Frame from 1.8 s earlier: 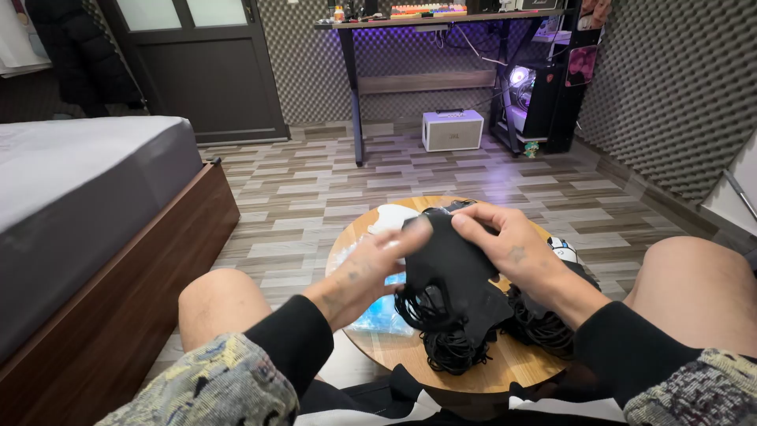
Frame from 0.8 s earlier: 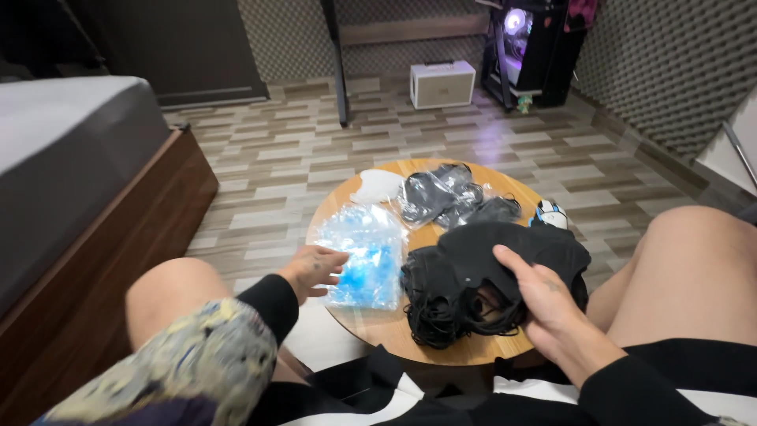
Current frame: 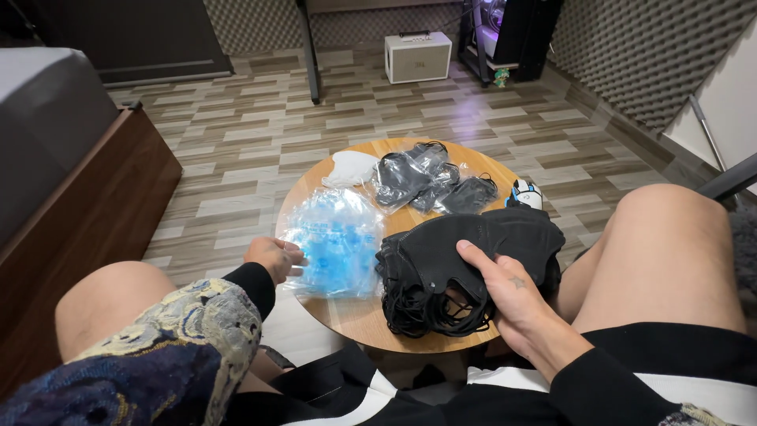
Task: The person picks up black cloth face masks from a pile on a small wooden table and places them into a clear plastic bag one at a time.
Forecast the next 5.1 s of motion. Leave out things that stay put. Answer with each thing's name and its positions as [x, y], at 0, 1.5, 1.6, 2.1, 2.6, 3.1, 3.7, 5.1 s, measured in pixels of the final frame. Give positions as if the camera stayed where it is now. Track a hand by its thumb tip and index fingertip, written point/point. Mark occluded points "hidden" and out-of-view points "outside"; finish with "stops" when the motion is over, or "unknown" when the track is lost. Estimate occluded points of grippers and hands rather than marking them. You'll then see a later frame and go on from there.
stack of black face masks: [440, 258] [445, 283] [455, 280] [464, 216] [443, 262] [420, 302] [443, 260] [402, 246]
clear plastic bag: [331, 246] [392, 218] [391, 219] [403, 233] [422, 276] [435, 275] [435, 253] [414, 246]
left hand: [306, 253]/[299, 253] [389, 218]/[396, 223] [389, 222]/[391, 229] [400, 256]/[403, 238] [429, 276]/[426, 255] [441, 276]/[439, 222] [416, 260]/[406, 242] [415, 258]/[400, 251]
right hand: [459, 244]/[451, 261] [458, 274]/[445, 277] [464, 273]/[462, 272] [463, 211]/[465, 213] [438, 265]/[450, 269] [443, 290]/[440, 291] [461, 265]/[462, 274] [457, 218]/[446, 225]

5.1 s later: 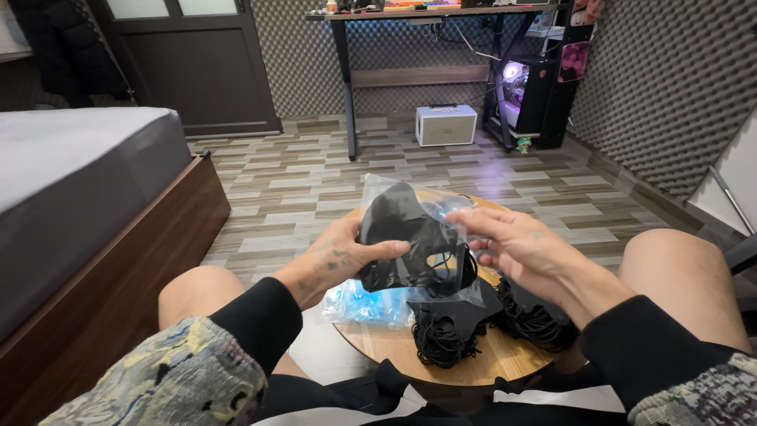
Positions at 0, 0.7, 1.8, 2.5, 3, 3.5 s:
stack of black face masks: [405, 239] [400, 241] [444, 231] [446, 216] outside hidden
clear plastic bag: [416, 239] [410, 239] [444, 219] [443, 213] outside hidden
left hand: [418, 251]/[403, 244] [413, 245]/[394, 242] [413, 227]/[420, 228] [451, 246]/[438, 245] [356, 291]/[338, 268] [343, 312]/[333, 289]
right hand: [460, 212]/[449, 219] [468, 263]/[462, 264] [487, 236]/[476, 240] [476, 226]/[483, 228] [698, 106]/[715, 95] unknown

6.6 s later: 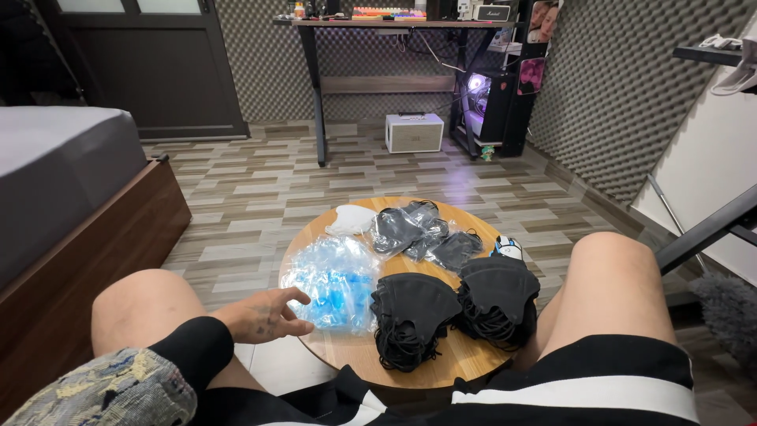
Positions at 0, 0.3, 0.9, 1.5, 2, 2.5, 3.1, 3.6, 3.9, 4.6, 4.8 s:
black cloth face mask: [416, 303] [416, 303] [416, 303] [428, 287] [371, 285] [364, 287] [363, 291] [362, 292] [340, 282] hidden hidden
black cloth face mask: hidden hidden hidden hidden hidden [409, 312] [409, 312] [423, 298] [439, 286] [387, 295] [391, 290]
left hand: [310, 328]/[307, 304] [333, 307]/[332, 287] [376, 280]/[381, 271] [367, 285]/[366, 271] [375, 257]/[376, 272] [360, 263]/[363, 278] [363, 269]/[364, 283] [350, 275]/[354, 286] [329, 269]/[332, 279] [386, 258]/[384, 276] [355, 236]/[368, 244]

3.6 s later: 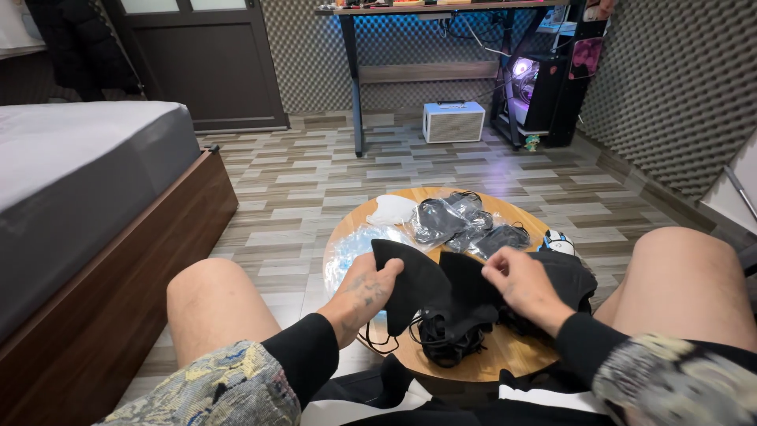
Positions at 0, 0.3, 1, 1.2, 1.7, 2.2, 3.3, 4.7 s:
black cloth face mask: [412, 279] [390, 269] hidden hidden hidden hidden hidden hidden
black cloth face mask: [471, 289] [493, 277] [443, 283] [444, 279] [445, 278] [434, 280] [408, 262] hidden
black cloth face mask: hidden hidden hidden hidden hidden hidden [455, 305] [436, 273]
left hand: [401, 263]/[403, 274] [379, 256]/[380, 266] [442, 245]/[437, 264] [411, 223]/[420, 231] [407, 220]/[424, 228] [426, 260]/[422, 272] [399, 252]/[402, 264] [418, 249]/[425, 265]
right hand: [483, 271]/[487, 270] [504, 252]/[505, 251] [448, 249]/[444, 249] [458, 243]/[451, 250] [452, 247]/[444, 256] [455, 243]/[451, 261] [471, 312]/[481, 296] [450, 249]/[449, 241]

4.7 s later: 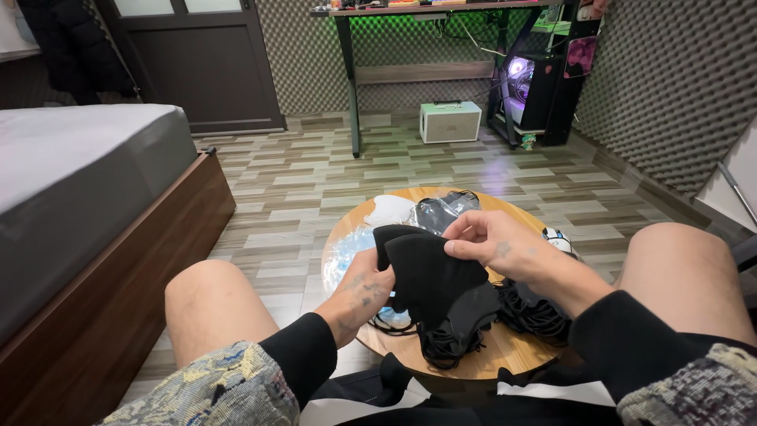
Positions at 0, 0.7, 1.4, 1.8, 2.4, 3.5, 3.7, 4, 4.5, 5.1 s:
black cloth face mask: [433, 275] [434, 270] [437, 262] [439, 256] [411, 246] [404, 254] [397, 259] hidden hidden hidden
black cloth face mask: hidden hidden hidden hidden [446, 300] [470, 302] [467, 324] [430, 268] [434, 268] [436, 271]
left hand: [414, 251]/[422, 267] [424, 235]/[431, 260] [401, 209]/[414, 213] [437, 221]/[428, 238] [408, 236]/[413, 252] [393, 248]/[397, 260] [392, 253]/[394, 264] [429, 259]/[429, 275] [424, 231]/[436, 264] [402, 217]/[409, 219]
right hand: [447, 251]/[446, 242] [448, 238]/[444, 245] [450, 233]/[440, 246] [451, 228]/[444, 241] [454, 296]/[461, 286] [488, 281]/[488, 277] [471, 290]/[468, 292] [444, 251]/[449, 246] [446, 235]/[452, 228] [456, 241]/[440, 253]

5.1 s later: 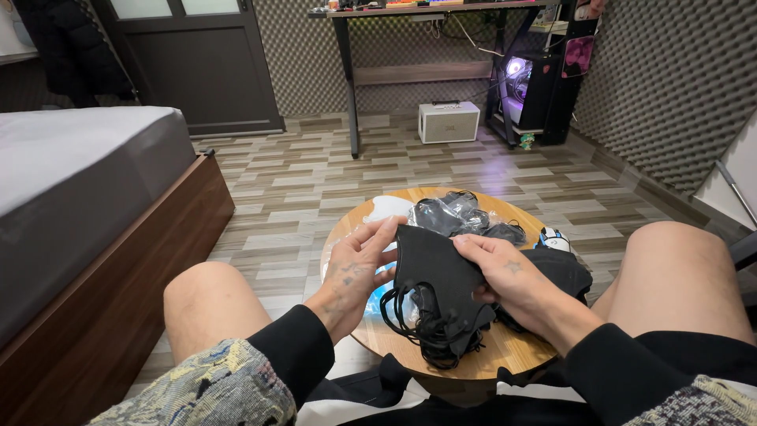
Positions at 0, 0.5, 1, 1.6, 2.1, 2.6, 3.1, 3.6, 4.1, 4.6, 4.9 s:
black cloth face mask: [435, 270] [432, 275] [409, 261] [405, 263] [402, 265] [390, 260] hidden hidden hidden hidden hidden
black cloth face mask: hidden hidden [450, 303] [450, 303] [460, 295] [468, 312] [424, 273] [433, 269] [433, 275] [434, 279] [399, 259]
left hand: [400, 216]/[408, 218] [431, 269]/[433, 281] [412, 260]/[410, 277] [405, 263]/[406, 279] [401, 264]/[400, 281] [391, 260]/[397, 273] [416, 284]/[428, 280] [420, 235]/[432, 265] [397, 228]/[405, 228] [426, 254]/[427, 272] [394, 245]/[396, 261]
right hand: [455, 240]/[439, 252] [455, 235]/[449, 258] [459, 312]/[462, 290] [466, 313]/[474, 289] [479, 278]/[478, 271] [471, 276]/[479, 292] [436, 241]/[447, 244] [445, 228]/[443, 229] [452, 245]/[438, 255] [462, 235]/[448, 255] [454, 285]/[459, 279]

